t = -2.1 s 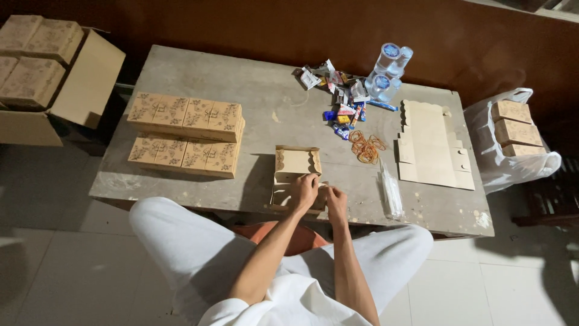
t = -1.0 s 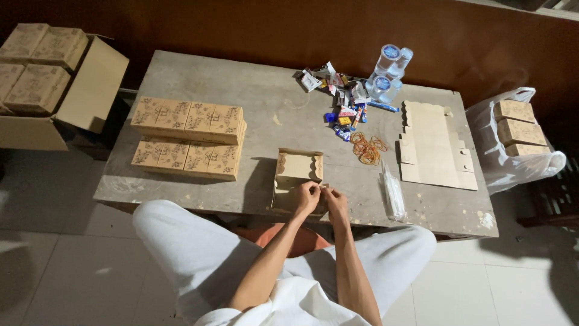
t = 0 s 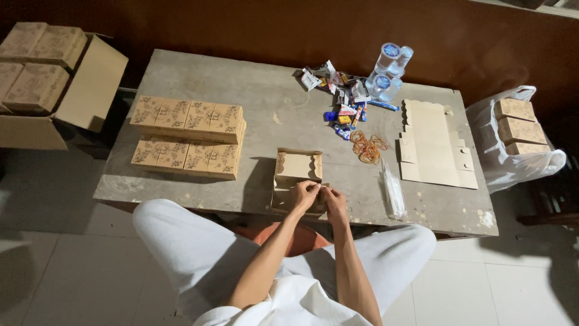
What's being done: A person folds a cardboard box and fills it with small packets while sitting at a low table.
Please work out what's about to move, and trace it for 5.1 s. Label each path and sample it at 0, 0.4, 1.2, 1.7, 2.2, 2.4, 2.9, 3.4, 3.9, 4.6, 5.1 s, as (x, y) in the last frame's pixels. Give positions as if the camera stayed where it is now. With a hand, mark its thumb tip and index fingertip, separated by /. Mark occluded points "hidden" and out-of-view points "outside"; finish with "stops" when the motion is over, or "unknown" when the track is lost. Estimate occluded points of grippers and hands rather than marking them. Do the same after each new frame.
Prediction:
left hand: (320, 183)/(319, 184) (320, 185)/(318, 184) (323, 185)/(319, 184) (321, 186)/(319, 185) (321, 186)/(319, 187) (321, 187)/(320, 187) (317, 184)/(318, 186) (308, 175)/(308, 175) (284, 164)/(275, 156) (277, 162)/(277, 140) (283, 168)/(290, 154)
right hand: (321, 186)/(323, 187) (320, 186)/(321, 188) (323, 187)/(325, 189) (323, 184)/(324, 189) (322, 183)/(323, 188) (323, 185)/(322, 190) (319, 187)/(322, 187) (320, 185)/(322, 188) (320, 187)/(323, 186) (308, 170)/(314, 171) (295, 146)/(296, 153)

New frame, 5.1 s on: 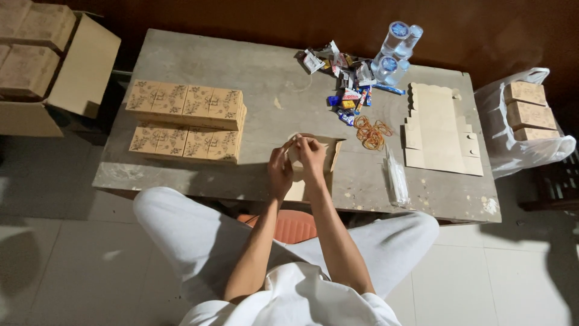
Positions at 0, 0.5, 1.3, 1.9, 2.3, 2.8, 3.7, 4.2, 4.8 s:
left hand: (286, 156)/(292, 142) (290, 162)/(296, 146) (289, 154)/(291, 148) (292, 154)/(295, 149) (293, 152)/(294, 149) (296, 153)/(297, 152) stops
right hand: (298, 133)/(299, 141) (294, 133)/(301, 146) (297, 155)/(298, 148) (296, 152)/(302, 148) (297, 156)/(298, 153) (302, 158)/(302, 154) (303, 158)/(302, 157) stops

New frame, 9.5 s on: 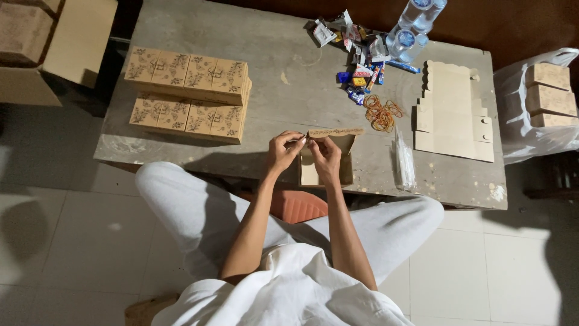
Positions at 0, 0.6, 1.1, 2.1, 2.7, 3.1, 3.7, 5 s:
brown cardboard snack box: (328, 158) (329, 159) (331, 160) (318, 154) (311, 152) (309, 152) (305, 150) (302, 149)
left hand: (306, 140)/(304, 137) (307, 140)/(307, 134) (306, 137)/(304, 133) (300, 130)/(291, 123) (343, 140)/(339, 137) (341, 137)/(340, 133) (335, 137)/(336, 134) (336, 138)/(335, 136)
right hand: (311, 141)/(310, 139) (313, 139)/(312, 139) (312, 144)/(310, 135) (348, 141)/(350, 136) (350, 138)/(346, 137) (347, 137)/(342, 138) (340, 137)/(340, 137) (339, 137)/(335, 137)

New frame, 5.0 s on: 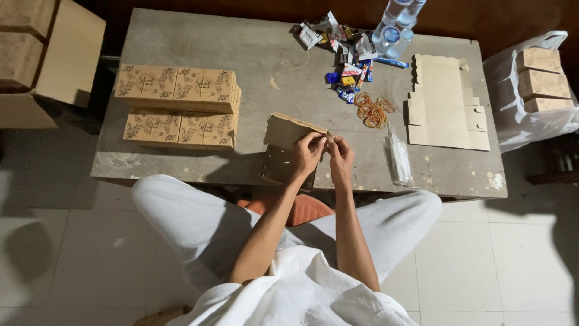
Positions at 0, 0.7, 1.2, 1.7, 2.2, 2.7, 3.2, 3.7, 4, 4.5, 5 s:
left hand: (326, 138)/(325, 137) (320, 136)/(321, 136) (315, 139)/(315, 133) (290, 162)/(296, 150) (292, 156)/(299, 150) (292, 159)/(300, 151) (282, 155)/(283, 155) (270, 154)/(269, 153) (271, 152)/(271, 150) (276, 138)/(276, 135) (279, 137)/(274, 131)
right hand: (328, 138)/(324, 138) (326, 139)/(325, 133) (319, 134)/(322, 132) (322, 135)/(325, 126) (300, 157)/(299, 150) (303, 157)/(302, 151) (305, 154)/(306, 153) (316, 154)/(315, 153) (314, 155)/(312, 151) (318, 144)/(318, 136) (318, 143)/(321, 133)

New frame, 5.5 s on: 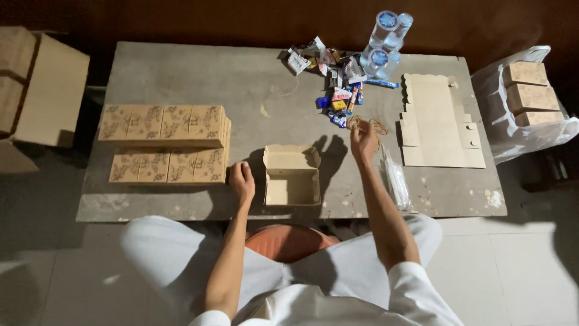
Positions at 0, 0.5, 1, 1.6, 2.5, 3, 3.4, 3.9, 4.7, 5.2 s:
sealed plastic water cup: (376, 62) (376, 59) (372, 59) (394, 108) (283, 187) (279, 189) (278, 191) (278, 192) (300, 186) (302, 188)
left hand: (245, 163)/(246, 164) (241, 164)/(243, 165) (241, 165)/(242, 164) (245, 167)/(243, 166) (262, 180)/(255, 181) (266, 183)/(256, 191) (267, 183)/(259, 184) (270, 186)/(264, 183) (268, 184)/(260, 190) (267, 183)/(260, 191)
right hand: (355, 123)/(360, 121) (365, 76)/(377, 55) (368, 65)/(374, 59) (411, 106)/(415, 106) (280, 182)/(291, 169) (270, 183)/(284, 173) (270, 185)/(287, 174) (270, 188)/(281, 189) (298, 192)/(313, 176) (297, 192)/(329, 164)

